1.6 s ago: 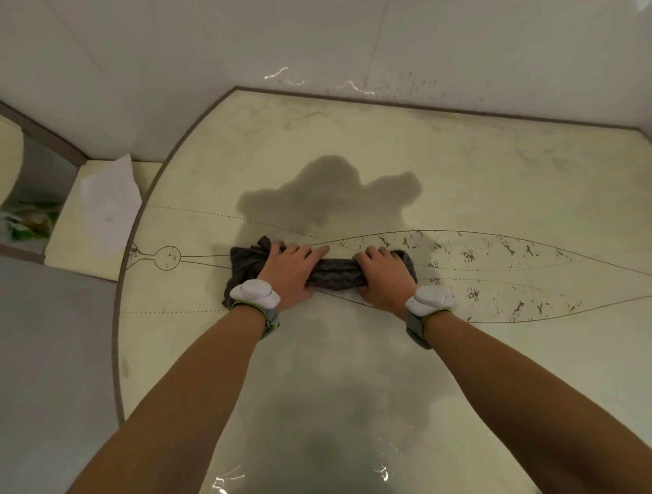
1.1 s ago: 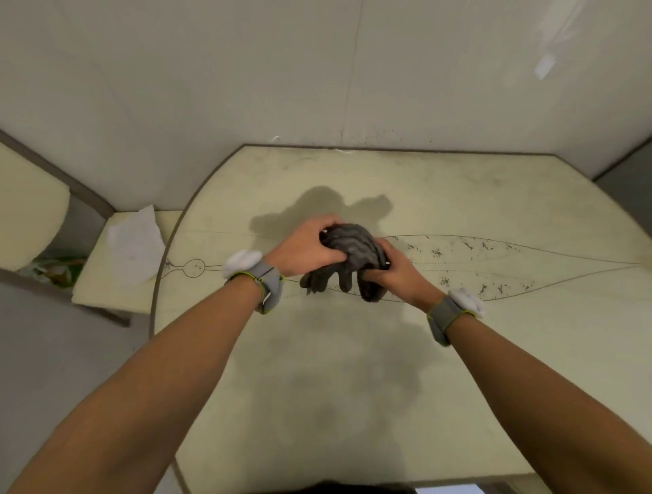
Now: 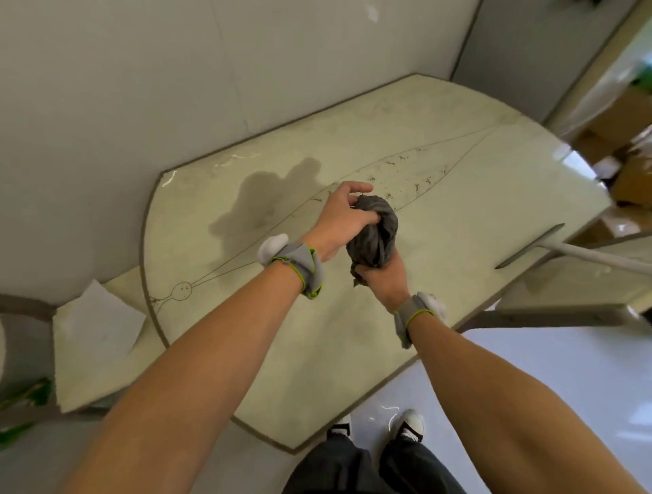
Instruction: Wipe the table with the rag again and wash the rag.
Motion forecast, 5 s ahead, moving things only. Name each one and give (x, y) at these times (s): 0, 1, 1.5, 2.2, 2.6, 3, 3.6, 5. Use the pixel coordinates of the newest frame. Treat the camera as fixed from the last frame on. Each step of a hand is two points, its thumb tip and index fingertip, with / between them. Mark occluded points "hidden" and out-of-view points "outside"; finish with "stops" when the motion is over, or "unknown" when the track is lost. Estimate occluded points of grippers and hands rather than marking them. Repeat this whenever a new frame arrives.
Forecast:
dark gray rag: (373, 236) outside outside outside outside outside outside outside
left hand: (378, 218)/(374, 189) outside outside outside outside outside outside outside
right hand: (355, 268)/(368, 247) outside outside outside outside outside outside outside

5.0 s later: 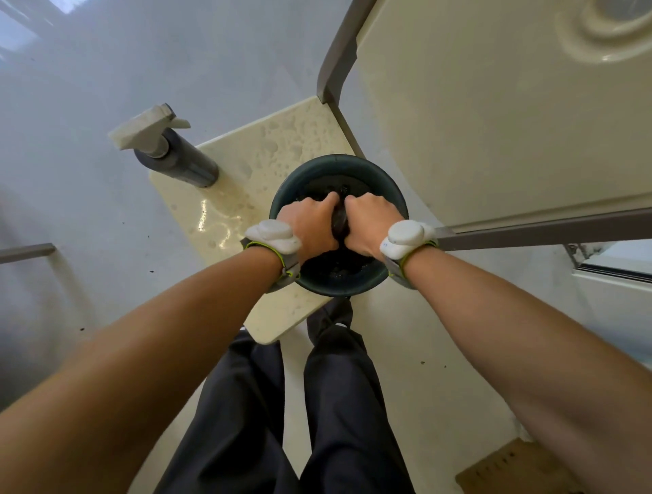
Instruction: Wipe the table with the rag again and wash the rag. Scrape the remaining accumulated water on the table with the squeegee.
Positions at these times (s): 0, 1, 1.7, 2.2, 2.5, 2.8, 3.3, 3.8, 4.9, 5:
dark gray rag: (340, 222) (338, 224) (345, 214) (351, 226) (252, 287) outside outside outside outside outside
left hand: (340, 236)/(333, 202) (356, 239)/(366, 255) (333, 234)/(332, 199) (356, 258)/(339, 216) (261, 316)/(245, 289) outside unknown
right hand: (354, 228)/(352, 212) (353, 257)/(364, 183) (356, 230)/(360, 224) (361, 261)/(350, 215) (315, 271)/(322, 230) (47, 397)/(76, 355) outside unknown

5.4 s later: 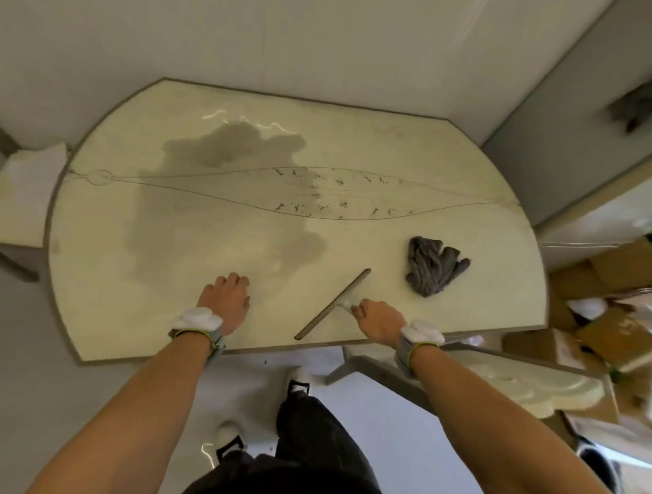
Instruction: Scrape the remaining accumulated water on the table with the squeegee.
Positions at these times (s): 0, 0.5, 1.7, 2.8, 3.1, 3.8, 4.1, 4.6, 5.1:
white-handled squeegee: (354, 311) (303, 251) (248, 279) (171, 308) (126, 298) (46, 283) (115, 228) (208, 281) (211, 231)
left hand: (248, 293)/(245, 283) (245, 279)/(236, 268) (144, 314)/(146, 293) (93, 249)/(91, 224) (66, 242)/(79, 221) (43, 221)/(70, 210) (56, 214)/(79, 202) (134, 231)/(139, 215) (143, 248)/(146, 228)
right hand: (354, 305)/(364, 319) (301, 248)/(309, 258) (248, 271)/(253, 292) (175, 302)/(177, 324) (131, 294)/(130, 316) (54, 276)/(49, 297) (129, 222)/(114, 240) (209, 277)/(210, 296) (212, 221)/(218, 245)

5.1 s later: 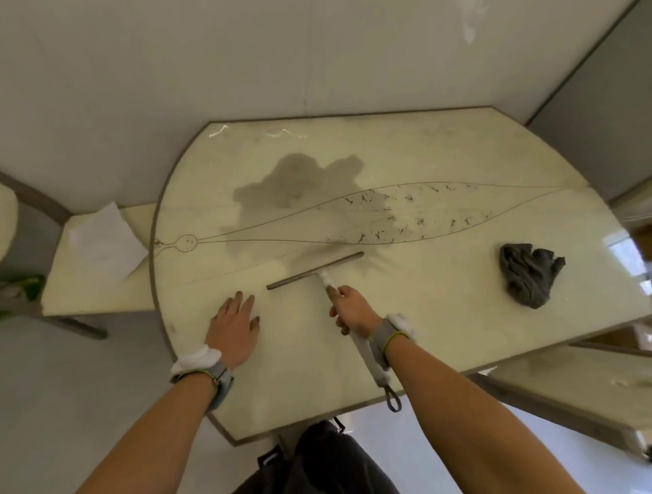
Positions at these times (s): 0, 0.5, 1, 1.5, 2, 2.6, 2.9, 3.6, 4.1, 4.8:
white-handled squeegee: (332, 292) (392, 297) (473, 247) (405, 237) (424, 205) (391, 173) (370, 144) (352, 196) (315, 151) (319, 187)
left hand: (255, 317)/(249, 294) (307, 296)/(297, 275) (366, 270)/(353, 255) (370, 263)/(356, 246) (345, 255)/(331, 241) (323, 225)/(308, 214) (315, 222)/(299, 209) (304, 237)/(289, 223) (290, 231)/(274, 221) (287, 252)/(269, 247)
right hand: (326, 280)/(331, 301) (389, 290)/(397, 300) (473, 242)/(474, 249) (407, 233)/(406, 235) (423, 199)/(424, 205) (395, 170)/(393, 175) (365, 136)/(365, 146) (347, 199)/(349, 199) (310, 145)/(312, 152) (316, 187)/(315, 190)

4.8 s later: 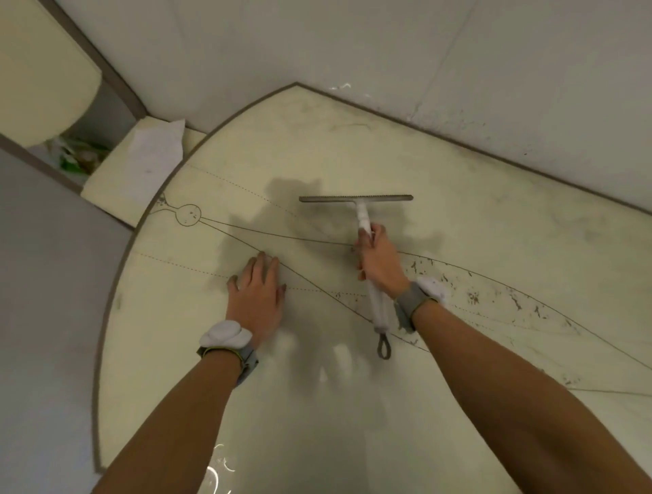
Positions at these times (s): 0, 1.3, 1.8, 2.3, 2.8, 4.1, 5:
white-handled squeegee: (366, 230) (230, 210) (312, 263) (228, 271) (274, 307) (309, 261) (349, 194)
left hand: (282, 288)/(271, 266) (186, 302)/(171, 279) (180, 308)/(172, 280) (158, 323)/(166, 286) (160, 345)/(161, 317) (198, 303)/(192, 277) (250, 264)/(261, 232)
right hand: (361, 230)/(361, 230) (226, 207)/(233, 214) (315, 265)/(316, 258) (231, 271)/(231, 265) (286, 305)/(279, 294) (316, 260)/(315, 260) (349, 191)/(344, 192)

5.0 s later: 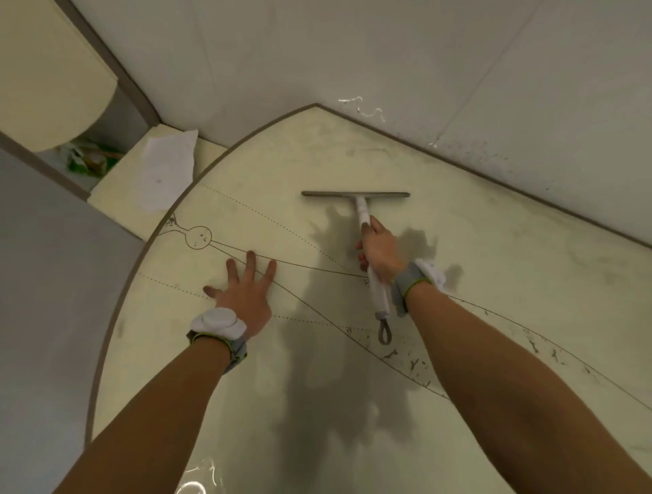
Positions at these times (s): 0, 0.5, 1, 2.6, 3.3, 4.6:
white-handled squeegee: (365, 224) (370, 301) (459, 247) (452, 393) (400, 411) (447, 491)
left hand: (259, 292)/(272, 258) (267, 279)/(272, 250) (339, 265)/(350, 235) (352, 344)/(361, 317) (306, 386)/(324, 350) outside/(302, 463)
right hand: (366, 222)/(359, 221) (371, 301)/(368, 284) (461, 240)/(452, 246) (452, 391)/(437, 395) (393, 416)/(377, 418) (453, 492)/outside

